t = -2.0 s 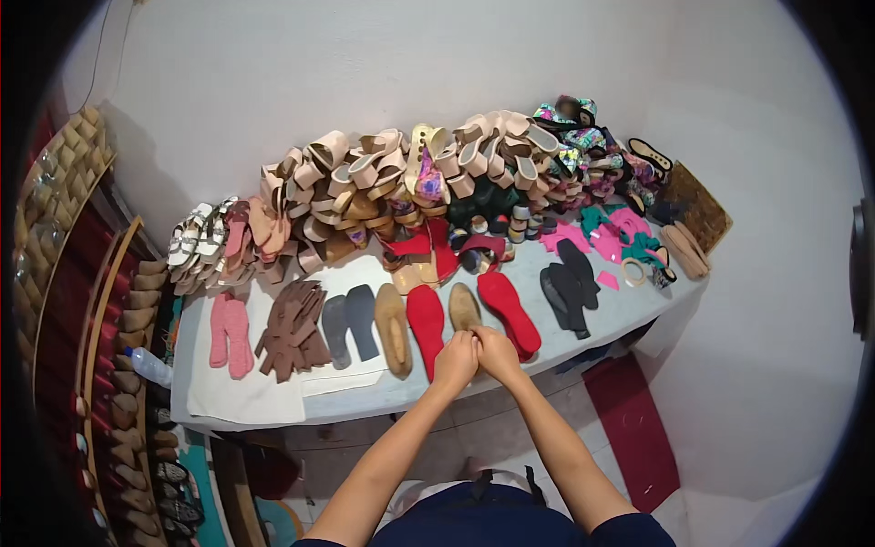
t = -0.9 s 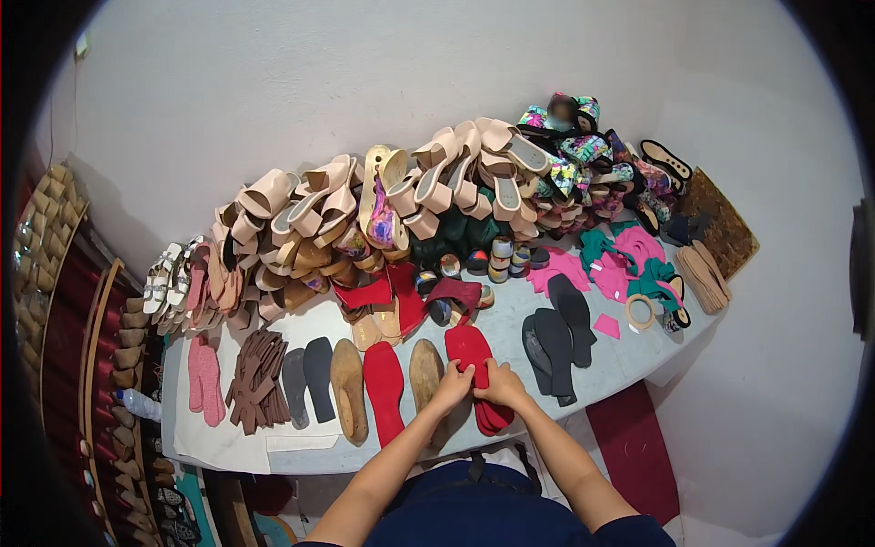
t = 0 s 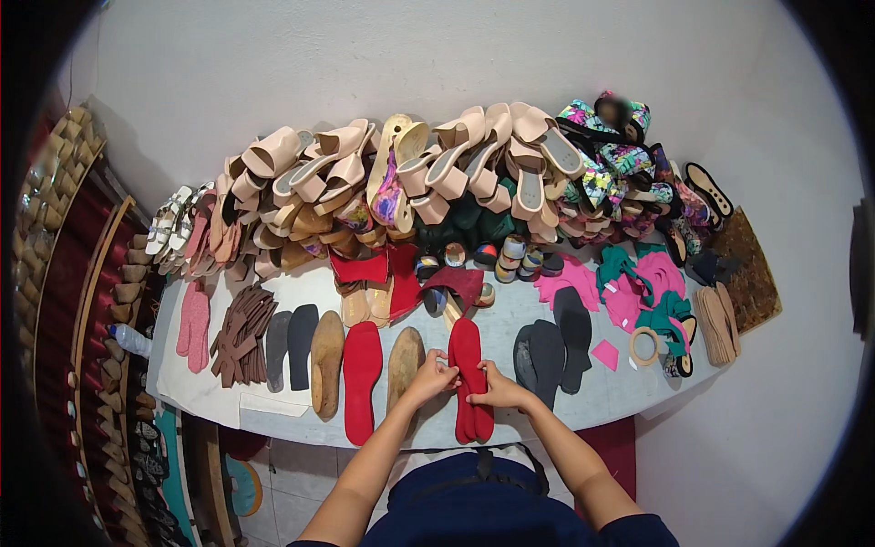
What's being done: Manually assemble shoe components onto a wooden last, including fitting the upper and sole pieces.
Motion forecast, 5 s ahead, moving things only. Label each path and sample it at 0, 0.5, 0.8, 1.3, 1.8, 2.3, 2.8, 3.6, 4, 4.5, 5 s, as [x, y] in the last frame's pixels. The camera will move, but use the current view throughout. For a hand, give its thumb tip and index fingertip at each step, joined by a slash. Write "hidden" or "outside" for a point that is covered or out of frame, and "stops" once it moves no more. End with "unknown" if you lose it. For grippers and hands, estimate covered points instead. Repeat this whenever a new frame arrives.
red insole: [473, 376] [480, 377] [486, 376] [495, 372] [495, 369] [476, 364] [377, 359] [351, 356] [358, 354] [353, 333] hidden
red insole stack: [462, 399] [470, 387] [478, 383] [461, 383] [463, 381] [458, 383] [449, 384] stops
wooden shoe last: [405, 368] [405, 368] [405, 368] [405, 368] [405, 368] [405, 368] [405, 368] [411, 380] [405, 375] [378, 365] [379, 368]
left hand: [458, 368]/[449, 359] [468, 364]/[456, 346] [473, 361]/[448, 337] [445, 359]/[421, 333] [451, 358]/[429, 336] [448, 350]/[433, 341] [361, 337]/[380, 330] [324, 325]/[384, 339] [339, 324]/[388, 336] [351, 333]/[391, 337] [353, 336]/[394, 341]
right hand: [468, 402]/[481, 367] [480, 395]/[479, 366] [471, 341]/[479, 333] [487, 335]/[485, 326] [489, 374]/[485, 349] [472, 373]/[464, 344] [396, 383]/[404, 348] [401, 404]/[427, 369] [406, 401]/[424, 358] [377, 399]/[391, 352] [375, 373]/[391, 351]

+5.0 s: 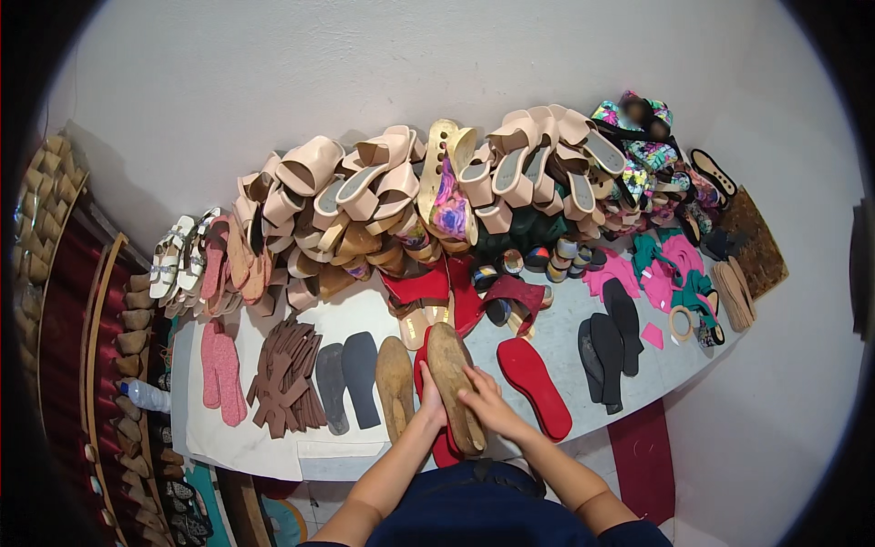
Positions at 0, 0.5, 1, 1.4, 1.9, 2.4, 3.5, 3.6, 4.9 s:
wooden shoe last: [455, 388] [460, 395] [456, 401] [462, 411] stops
maroon shoe upper: [515, 293] [507, 290] [500, 299] [496, 312] [478, 352] [464, 360] [464, 370] [463, 371] [456, 376]
left hand: [419, 360]/[459, 357] [427, 366]/[475, 369] [425, 369]/[471, 371] [430, 372]/[479, 380] [432, 368]/[480, 378] [453, 373]/[487, 384] [451, 390]/[475, 395] [454, 392]/[475, 395] [444, 395]/[466, 395]
right hand: [461, 395]/[467, 369] [527, 283]/[535, 269] [510, 316]/[504, 281] [510, 333]/[509, 291] [498, 334]/[480, 322] [485, 345]/[465, 336] [503, 364]/[505, 349] [501, 366]/[504, 347] [495, 363]/[490, 355]

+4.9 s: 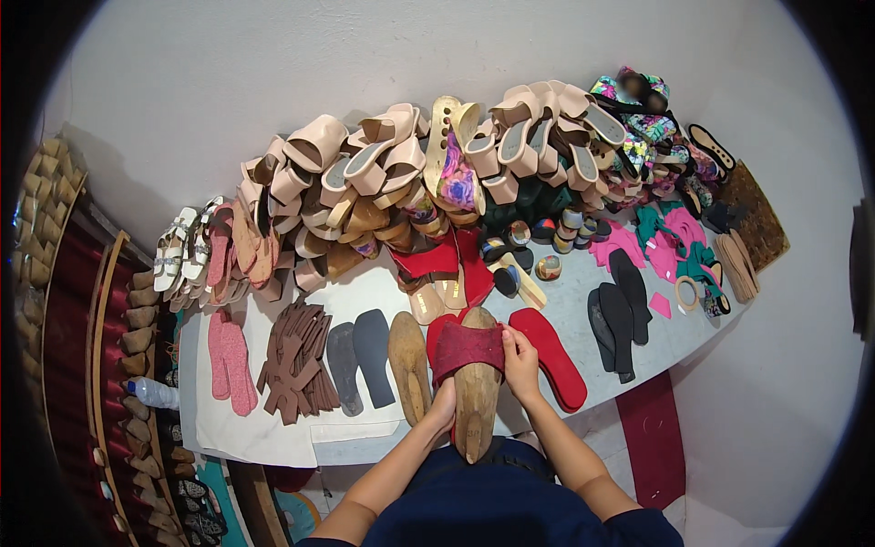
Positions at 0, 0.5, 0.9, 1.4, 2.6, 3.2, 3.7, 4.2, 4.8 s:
left hand: [457, 368]/[479, 368] [450, 363]/[471, 364] [456, 365]/[473, 365] [452, 366]/[474, 367] [459, 369]/[486, 374] [457, 366]/[483, 365] [453, 367]/[476, 368] [459, 370]/[475, 372] [470, 382]/[480, 375]
right hand: [507, 332]/[502, 326] [510, 333]/[494, 326] [507, 335]/[490, 329] [512, 337]/[489, 332] [525, 291]/[501, 295] [519, 341]/[498, 338] [517, 338]/[502, 357] [520, 341]/[500, 354] [505, 321]/[502, 338]

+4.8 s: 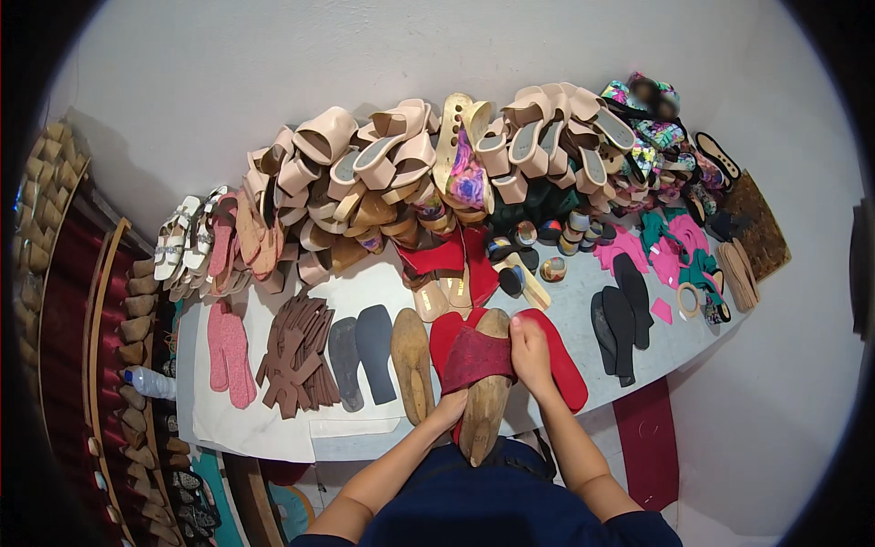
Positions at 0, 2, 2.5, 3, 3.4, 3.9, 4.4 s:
wooden shoe last: [487, 388] [497, 389] [503, 396] [501, 395] [501, 395] [501, 397] [495, 391]
maroon shoe upper: [477, 356] [510, 354] [520, 365] [516, 364] [516, 362] [519, 369] [507, 353]
left hand: [472, 381]/[482, 374] [486, 386]/[484, 354] [504, 389]/[481, 350] [501, 387]/[482, 351] [501, 387]/[482, 349] [499, 387]/[494, 358] [476, 368]/[491, 357]
right hand: [510, 321]/[506, 338] [512, 284]/[497, 316] [490, 349]/[496, 345] [487, 342]/[489, 328] [487, 345]/[489, 340] [474, 348]/[505, 346] [499, 315]/[507, 325]

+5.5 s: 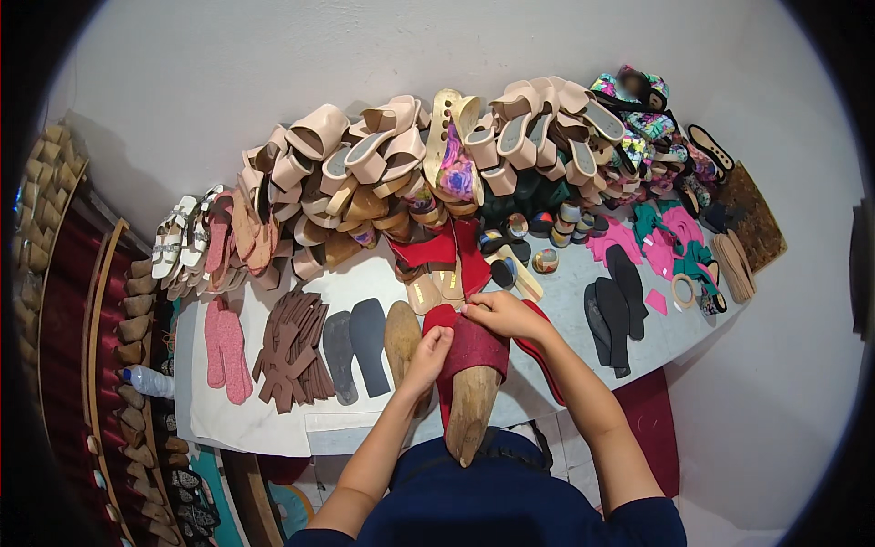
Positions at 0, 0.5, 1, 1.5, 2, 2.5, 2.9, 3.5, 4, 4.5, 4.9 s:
maroon shoe upper: [476, 347] [476, 351] [472, 349] [467, 347] [467, 351] [460, 352] [463, 351] [468, 352] [462, 346] [455, 338] [478, 352]
left hand: [448, 329]/[452, 336] [443, 331]/[456, 340] [440, 332]/[455, 333] [433, 330]/[468, 330] [443, 330]/[493, 338] [431, 315]/[488, 333] [428, 314]/[484, 327] [444, 336]/[440, 327] [441, 326]/[432, 326] [418, 329]/[417, 328] [440, 338]/[447, 332]
right hand: [465, 310]/[472, 315] [471, 293]/[454, 301] [453, 297]/[452, 313] [445, 295]/[442, 316] [444, 296]/[439, 318] [436, 301]/[429, 316] [438, 303]/[430, 305] [451, 306]/[447, 310] [449, 307]/[457, 317] [455, 300]/[444, 313] [459, 293]/[444, 310]

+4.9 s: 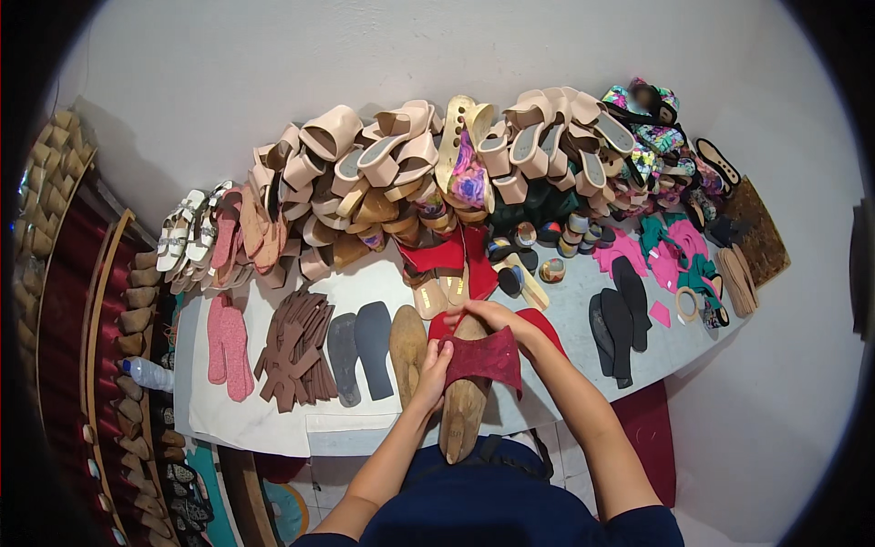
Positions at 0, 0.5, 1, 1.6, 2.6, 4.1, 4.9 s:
maroon shoe upper: [483, 358] [463, 351] [457, 344] [458, 339] [462, 349] [466, 348] [459, 346]
left hand: [445, 343]/[452, 337] [418, 337]/[439, 332] [427, 344]/[442, 335] [427, 345]/[443, 337] [431, 348]/[445, 338] [440, 349]/[446, 346] [440, 351]/[427, 351]
right hand: [465, 299]/[450, 316] [469, 345]/[473, 339] [471, 323]/[470, 320] [494, 318]/[481, 339] [497, 335]/[493, 351] [493, 344]/[480, 341] [487, 343]/[478, 338]

